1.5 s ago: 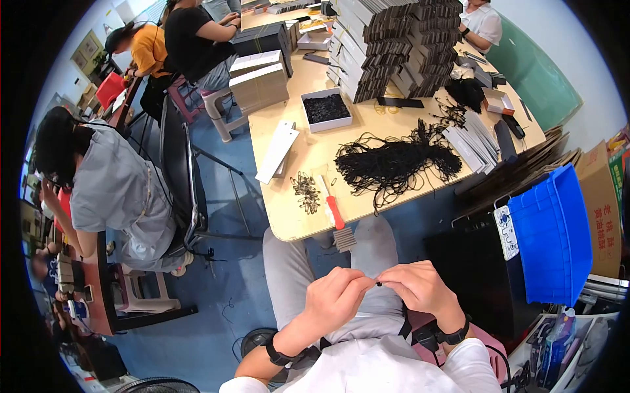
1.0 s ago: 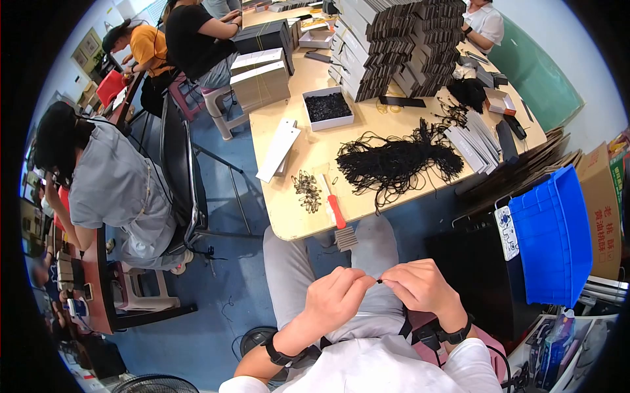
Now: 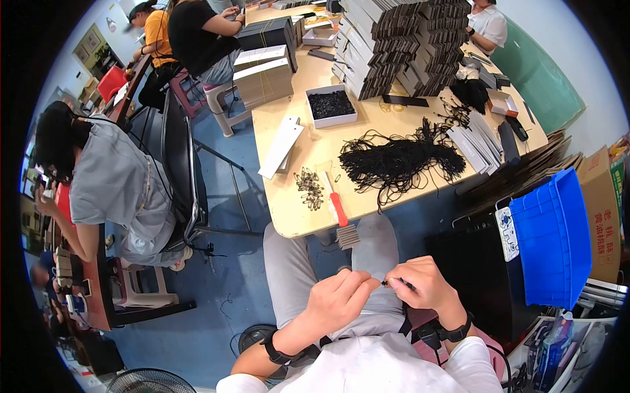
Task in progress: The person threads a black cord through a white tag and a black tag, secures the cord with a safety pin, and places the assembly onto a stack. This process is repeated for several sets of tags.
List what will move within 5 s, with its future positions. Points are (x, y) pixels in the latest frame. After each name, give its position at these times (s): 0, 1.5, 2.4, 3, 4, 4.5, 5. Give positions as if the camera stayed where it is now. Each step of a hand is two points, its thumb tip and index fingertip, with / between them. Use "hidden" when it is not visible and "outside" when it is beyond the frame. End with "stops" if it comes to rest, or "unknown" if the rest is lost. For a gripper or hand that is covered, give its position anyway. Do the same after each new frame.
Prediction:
black and white tag pair: (408, 285) (408, 283) (423, 281) (426, 280) (431, 283) (428, 268) hidden
black cord: (384, 283) (360, 282) (364, 277) (370, 275) (371, 277) (373, 264) (371, 247)
left hand: (363, 287)/(373, 282) (334, 264)/(337, 265) (324, 240)/(326, 242) (335, 240)/(334, 237) (335, 255)/(335, 250) (345, 260)/(342, 251) (340, 254)/(345, 247)
right hand: (392, 282)/(393, 282) (387, 284)/(393, 283) (403, 285)/(404, 285) (406, 284)/(407, 282) (408, 287)/(404, 274) (406, 270)/(407, 265) (393, 249)/(393, 249)

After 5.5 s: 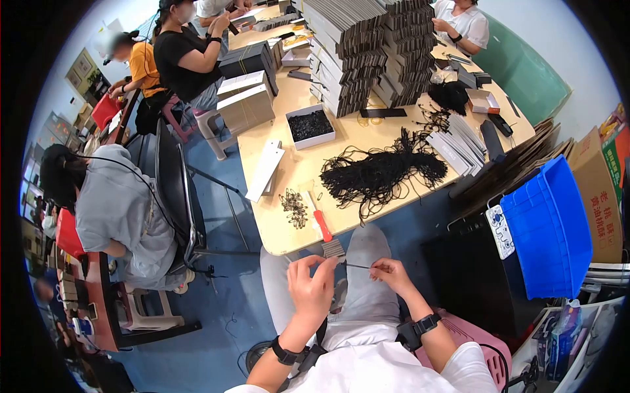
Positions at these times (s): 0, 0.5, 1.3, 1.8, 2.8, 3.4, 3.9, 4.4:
black and white tag pair: hidden hidden (369, 278) (367, 284) (352, 303) (376, 270) (389, 252) (444, 140)
black cord: (354, 265) (355, 267) (355, 283) (364, 289) (333, 282) (325, 260) (336, 252) hidden
left hand: (329, 269)/(334, 260) (336, 271)/(335, 266) (349, 288)/(348, 285) (359, 298)/(363, 295) (324, 266)/(324, 257) (303, 258)/(296, 243) (308, 264)/(297, 241) (301, 273)/(295, 255)
right hand: (370, 270)/(371, 271) (370, 273)/(370, 274) (378, 287)/(375, 280) (367, 291)/(372, 281) (341, 318)/(325, 292) (382, 280)/(382, 260) (398, 260)/(399, 243) (451, 152)/(455, 145)

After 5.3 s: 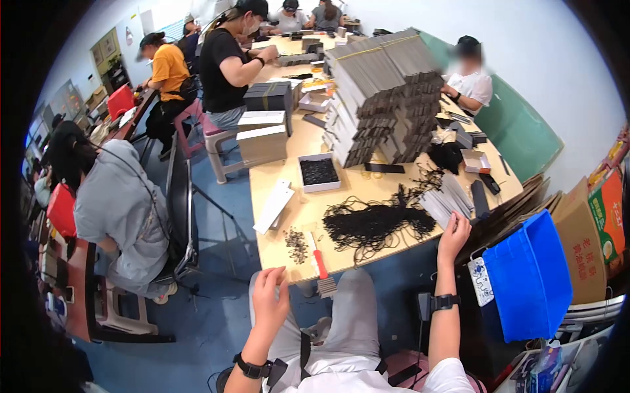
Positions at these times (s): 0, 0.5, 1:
left hand: (284, 283)/(284, 270) (286, 254)/(283, 250) (287, 251)/(281, 251)
right hand: (453, 216)/(453, 213) (349, 245)/(348, 242) (335, 248)/(337, 246)

